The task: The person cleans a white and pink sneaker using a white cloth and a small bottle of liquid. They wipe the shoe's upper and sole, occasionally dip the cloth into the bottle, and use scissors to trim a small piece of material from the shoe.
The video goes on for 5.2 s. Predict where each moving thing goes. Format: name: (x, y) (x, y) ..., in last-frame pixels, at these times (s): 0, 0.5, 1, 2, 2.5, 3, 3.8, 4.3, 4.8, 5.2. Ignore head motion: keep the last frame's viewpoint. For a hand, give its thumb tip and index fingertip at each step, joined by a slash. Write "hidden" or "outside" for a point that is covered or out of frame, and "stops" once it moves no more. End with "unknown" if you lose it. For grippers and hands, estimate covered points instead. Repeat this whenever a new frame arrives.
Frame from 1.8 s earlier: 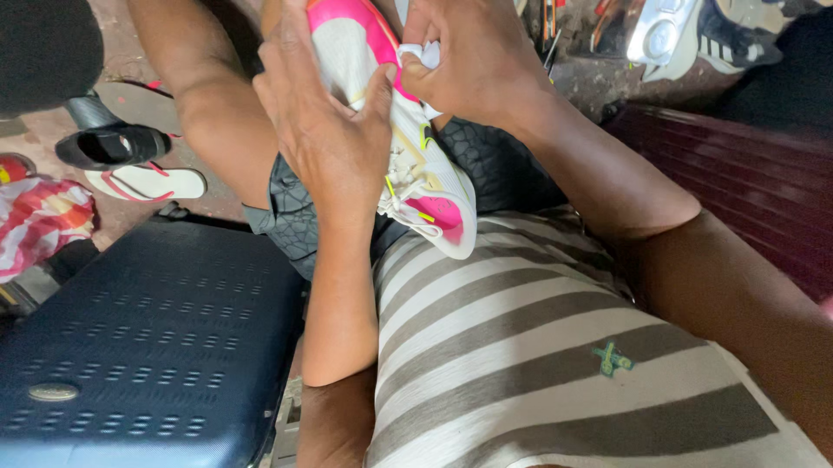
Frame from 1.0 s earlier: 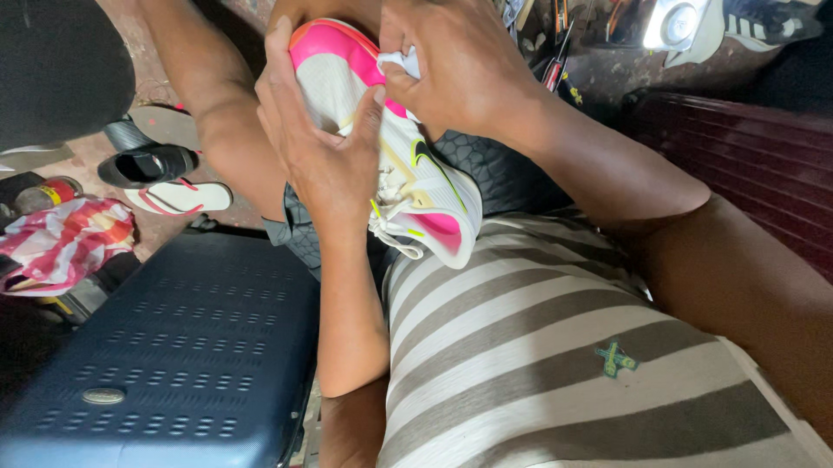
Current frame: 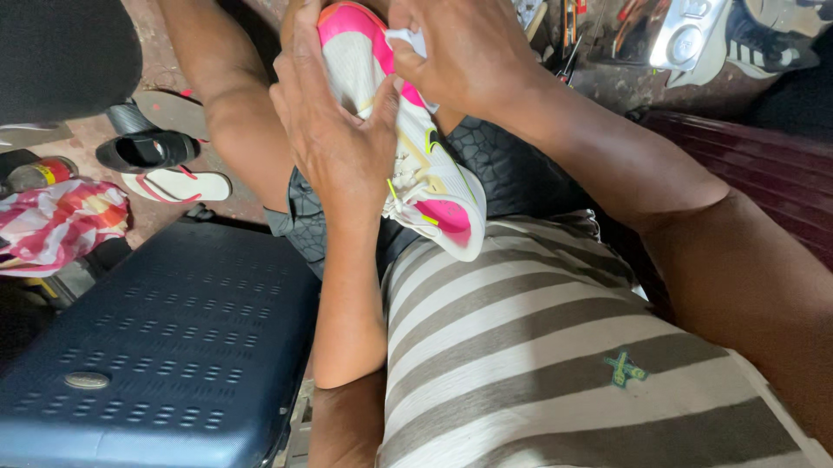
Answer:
white cloth: (407, 43) (407, 45) (393, 29) (441, 72) (441, 74) (591, 39) (423, 90) (424, 82) (420, 71) (416, 62)
left hand: (395, 87)/(305, 11) (398, 93)/(314, 23) (408, 91)/(314, 25) (396, 80)/(310, 25) (419, 118)/(298, 36) (394, 114)/(300, 38) (386, 120)/(296, 45) (385, 117)/(297, 45) (388, 115)/(301, 52) (391, 114)/(305, 49)
right hand: (400, 52)/(410, 30) (406, 56)/(410, 27) (396, 39)/(400, 18) (429, 81)/(434, 67) (415, 80)/(421, 74) (518, 32)/(515, 27) (421, 93)/(428, 76) (418, 86)/(425, 69) unknown

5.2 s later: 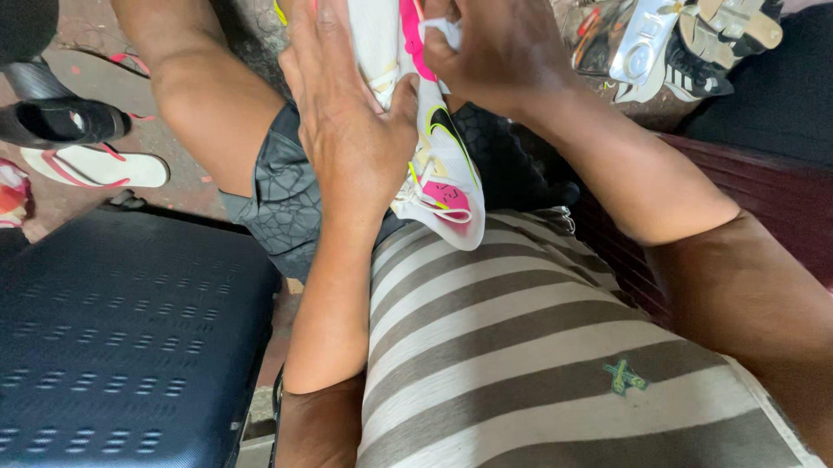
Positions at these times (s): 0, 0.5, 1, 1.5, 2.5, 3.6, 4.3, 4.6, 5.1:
white and pink sneaker: (419, 114) (423, 115) (425, 107) (436, 114) (429, 119) (419, 119) (444, 109) (435, 117) (430, 117)
white cloth: (441, 34) (446, 61) (441, 16) outside (537, 30) (568, 14) (528, 63) (513, 62) (478, 63)
left hand: (409, 87)/outside (412, 88)/(333, 1) (418, 91)/outside (427, 93)/outside (426, 98)/outside (417, 96)/outside (447, 101)/outside (433, 111)/outside (426, 103)/outside
right hand: (431, 35)/(446, 26) (444, 61)/(455, 59) (432, 23)/(441, 1) (438, 1)/outside (537, 21)/outside outside/(575, 4) (512, 74)/(509, 67) (497, 72)/(507, 70) (449, 71)/(460, 64)

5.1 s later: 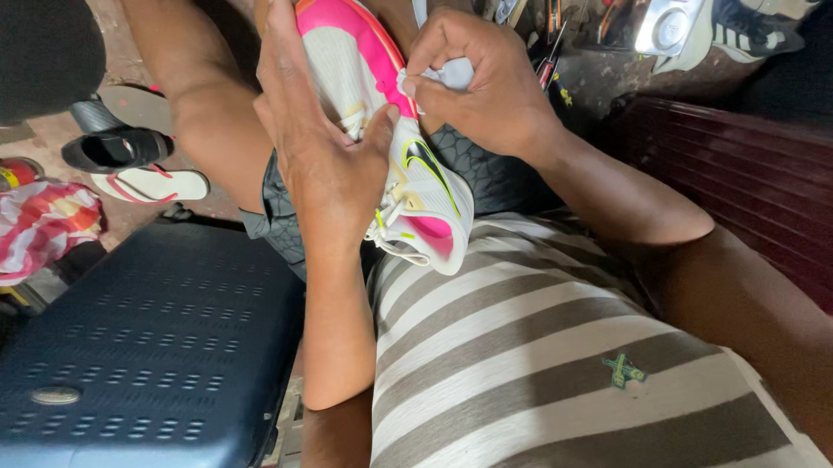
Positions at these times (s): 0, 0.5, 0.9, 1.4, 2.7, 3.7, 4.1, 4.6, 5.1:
white cloth: (442, 75) (429, 58) (413, 27) (419, 47) (436, 81) (468, 85) (463, 91) (455, 85) (422, 66)
left hand: (393, 120)/(280, 19) (389, 120)/(284, 23) (392, 113)/(283, 23) (398, 117)/(288, 13) (392, 111)/(294, 34) (398, 110)/(285, 31) (396, 118)/(285, 20) (390, 118)/(297, 20) (385, 117)/(297, 26)
right hand: (414, 86)/(423, 78) (407, 62)/(417, 47) (399, 42)/(402, 22) (410, 59)/(404, 25) (401, 63)/(407, 53) (450, 66)/(439, 55) (466, 69)/(453, 74) (446, 73)/(440, 74) (401, 55)/(405, 57)

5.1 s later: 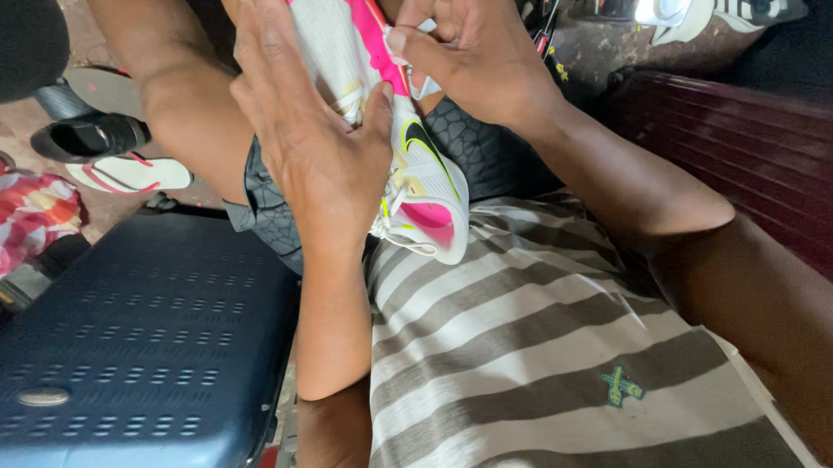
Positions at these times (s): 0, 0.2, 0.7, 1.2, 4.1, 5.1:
white and pink sneaker: (393, 124) (393, 127) (395, 132) (398, 133) (406, 63) (372, 34)
white cloth: (414, 52) (415, 53) (417, 34) (431, 17) hidden outside
left hand: (374, 111)/(269, 13) (378, 103)/(271, 17) (387, 99)/(280, 23) (388, 102)/(281, 23) (405, 36)/outside outside
right hand: (390, 41)/(395, 43) (395, 46)/(402, 49) (401, 45)/(420, 20) (410, 42)/(430, 38) unknown

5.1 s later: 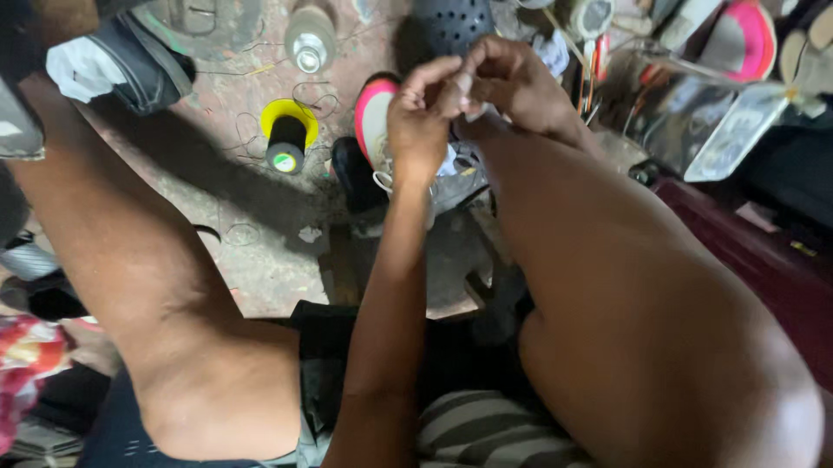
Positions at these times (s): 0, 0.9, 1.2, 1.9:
white cloth: (466, 91) (485, 71) (480, 67) (489, 65)
left hand: (459, 80)/(454, 56) (459, 82)/(448, 62) (451, 73)/(439, 59) (368, 77)/(278, 39)
right hand: (463, 82)/(464, 76) (476, 62)/(480, 62) (474, 74)/(469, 66) (474, 69)/(472, 64)

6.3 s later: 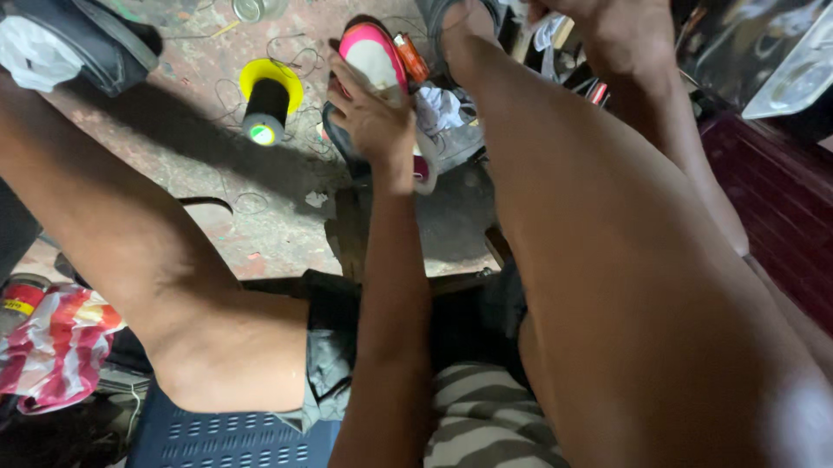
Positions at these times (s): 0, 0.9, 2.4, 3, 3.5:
white and pink sneaker: (387, 97) (375, 203) outside outside outside
white cloth: (547, 23) outside (510, 422) (501, 400) (513, 416)
left hand: (406, 85)/(327, 60) (373, 202)/(302, 103) outside outside outside
right hand: outside/(536, 6) outside (461, 419)/(491, 421) (464, 394)/(499, 403) (475, 405)/(504, 422)

